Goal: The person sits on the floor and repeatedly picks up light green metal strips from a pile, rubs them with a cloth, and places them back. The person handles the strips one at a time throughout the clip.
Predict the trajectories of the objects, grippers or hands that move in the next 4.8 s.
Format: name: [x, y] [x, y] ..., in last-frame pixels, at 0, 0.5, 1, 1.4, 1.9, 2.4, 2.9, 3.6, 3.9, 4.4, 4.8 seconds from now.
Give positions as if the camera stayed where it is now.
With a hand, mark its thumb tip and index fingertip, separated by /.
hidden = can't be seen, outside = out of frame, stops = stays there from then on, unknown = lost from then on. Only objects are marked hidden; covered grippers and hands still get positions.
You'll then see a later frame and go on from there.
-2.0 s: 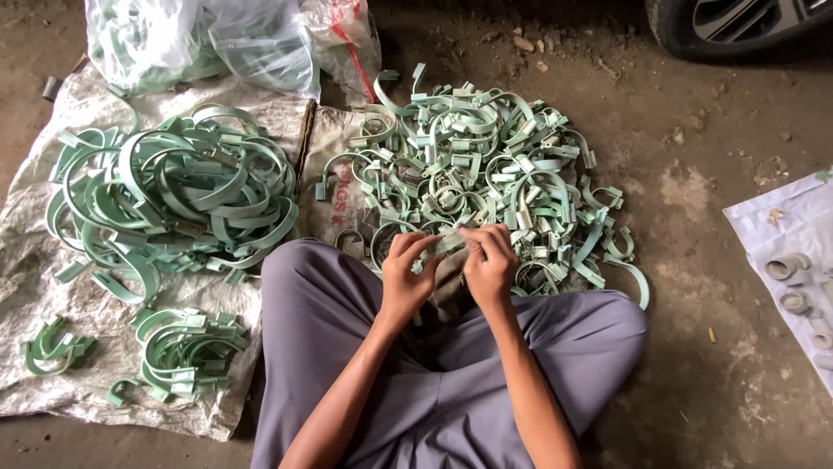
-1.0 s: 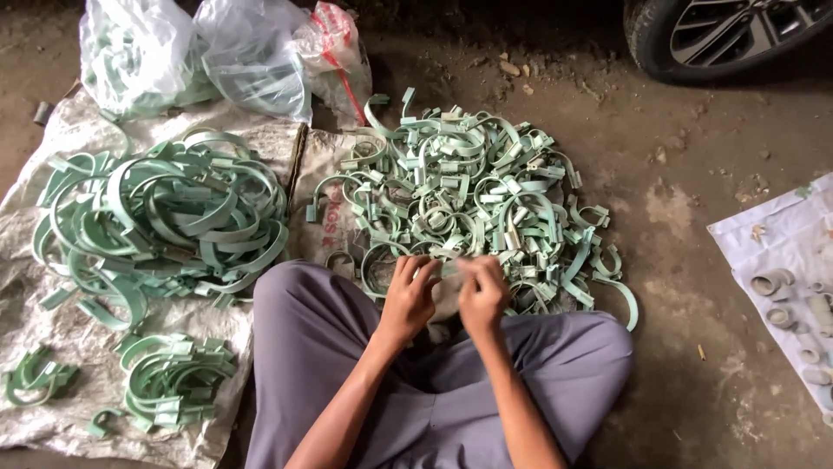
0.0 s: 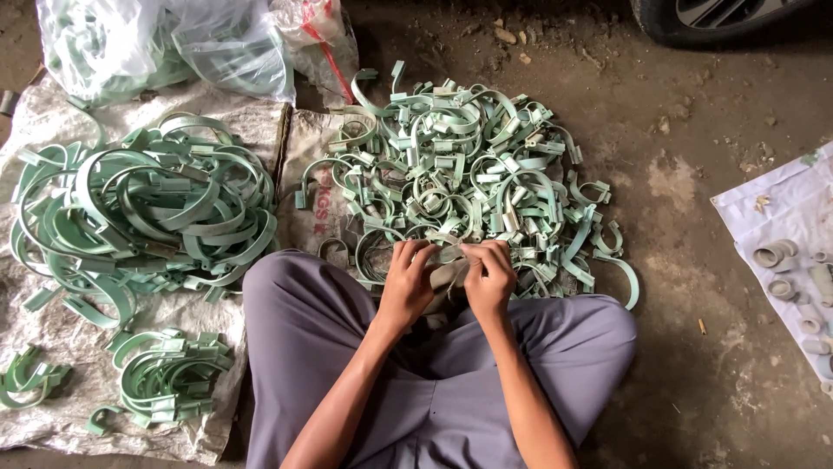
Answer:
light green curved metal strip: [448, 253] [445, 258] [444, 263] [452, 264] [452, 262] [458, 259] [456, 263] [456, 268] [456, 264] [456, 261] [457, 255]
left hand: [435, 263]/[439, 249] [440, 268]/[441, 256] [442, 268]/[442, 260] [440, 268]/[447, 258] [445, 267]/[449, 258] [444, 267]/[448, 257] [445, 270]/[448, 261] [451, 269]/[454, 262] [447, 268]/[449, 262] [442, 264]/[446, 255] [439, 263]/[441, 249]
right hand: [474, 245]/[461, 251] [468, 255]/[451, 262] [464, 265]/[445, 268] [469, 257]/[453, 261] [467, 266]/[450, 272] [488, 254]/[472, 259] [482, 256]/[467, 262] [476, 259]/[463, 267] [479, 255]/[462, 262] [475, 254]/[465, 261] [491, 252]/[490, 249]

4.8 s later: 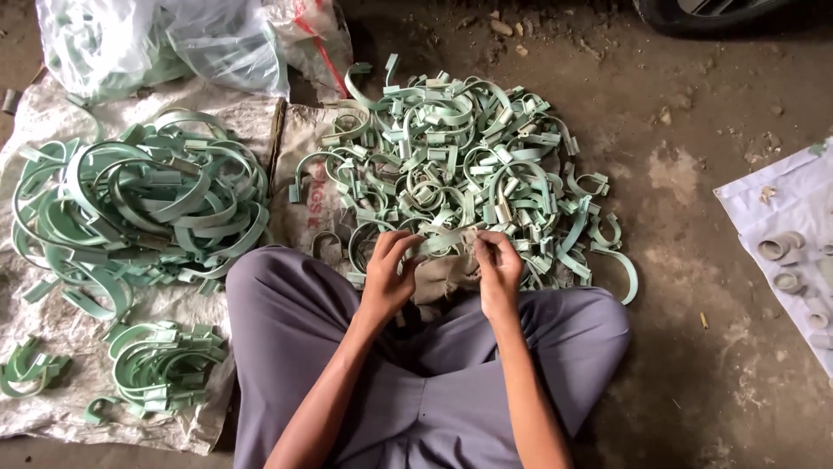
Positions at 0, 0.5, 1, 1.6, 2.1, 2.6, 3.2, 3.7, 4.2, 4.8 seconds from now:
right hand: [476, 240]/[475, 237] [488, 237]/[484, 239] [479, 239]/[472, 237] [465, 240]/[468, 225] [458, 240]/[460, 233] [454, 246]/[452, 245] [451, 253]/[439, 254] [478, 241]/[466, 242] [455, 251]/[446, 254] [468, 244]/[462, 243]

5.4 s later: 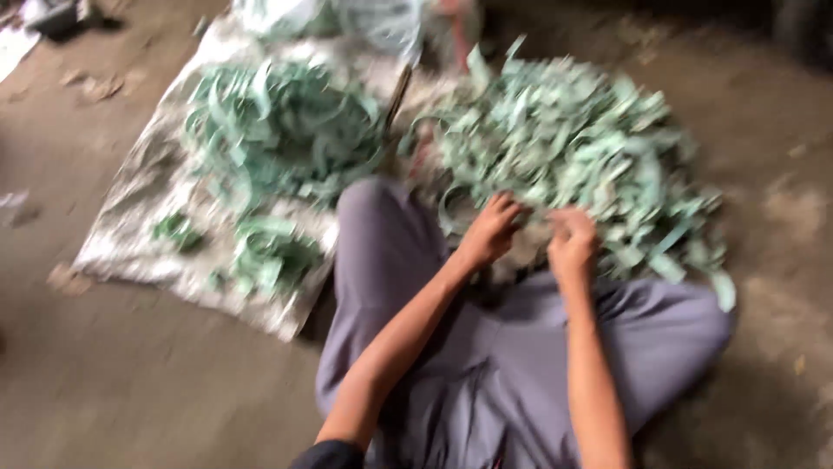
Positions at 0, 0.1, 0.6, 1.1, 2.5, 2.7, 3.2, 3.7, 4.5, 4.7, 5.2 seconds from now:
light green curved metal strip: [534, 214] [529, 219] [537, 218] [539, 206] [560, 190] [563, 193] [551, 194] [541, 187] [544, 189] stops
gray-brown cloth rag: [530, 244] [523, 249] [532, 246] [536, 229] [555, 223] [558, 222] [559, 220] [551, 214] [545, 217] stops
left hand: [524, 225]/[523, 216] [520, 228]/[517, 220] [529, 229]/[530, 217] [531, 214]/[535, 200] [537, 199]/[543, 182] [542, 203]/[545, 185] [543, 205]/[543, 187] [534, 194]/[532, 185] [533, 200]/[531, 188] stops
right hand: [559, 219]/[550, 219] [547, 222]/[545, 221] [554, 221]/[550, 219] [566, 209]/[553, 205] [601, 195]/[606, 193] [601, 193]/[607, 191] [593, 192]/[596, 190] [587, 186]/[587, 183] [578, 195]/[577, 186] [559, 203]/[559, 196] [570, 199]/[571, 195]

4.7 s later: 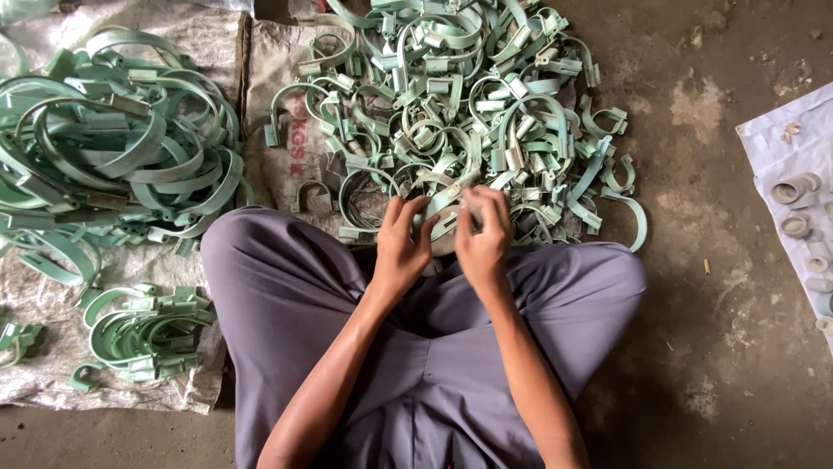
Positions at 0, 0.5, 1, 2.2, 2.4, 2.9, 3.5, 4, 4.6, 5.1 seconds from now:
light green curved metal strip: [444, 198] [446, 200] [449, 205] [445, 205] [429, 193] [363, 159] [357, 154] [378, 165] [391, 175] [417, 184]
gray-brown cloth rag: [448, 232] [452, 230] [458, 229] [457, 226] [468, 226] [509, 203] [473, 168] [483, 161] [454, 212] [442, 221]
left hand: [436, 215]/[429, 200] [438, 215]/[433, 202] [442, 221]/[439, 204] [437, 219]/[431, 208] [423, 209]/[415, 196] [349, 179]/[347, 166] [352, 171]/[342, 156] [375, 180]/[367, 164] [379, 193]/[378, 176] [404, 201]/[397, 180]
right hand: [465, 202]/[463, 197] [477, 194]/[477, 191] [482, 189]/[481, 189] [485, 193]/[482, 193] [521, 186]/[524, 180] [594, 119]/[598, 107] [515, 154]/[523, 139] [533, 136]/[534, 147] [480, 165]/[477, 157] [450, 185]/[441, 179]

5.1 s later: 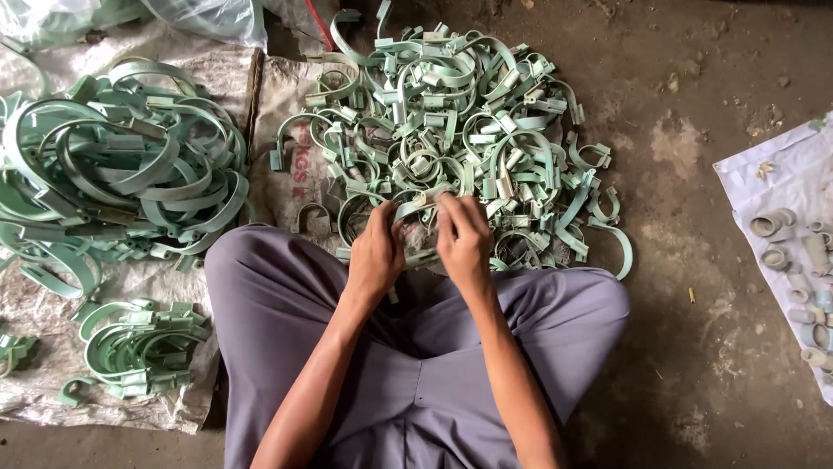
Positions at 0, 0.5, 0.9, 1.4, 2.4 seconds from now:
gray-brown cloth rag: [436, 241] [426, 245] [418, 244] [418, 242] [447, 237]
right hand: [443, 208]/[435, 202] [458, 215]/[440, 206] [441, 220]/[427, 212] [435, 219]/[422, 211] [462, 200]/[460, 198]

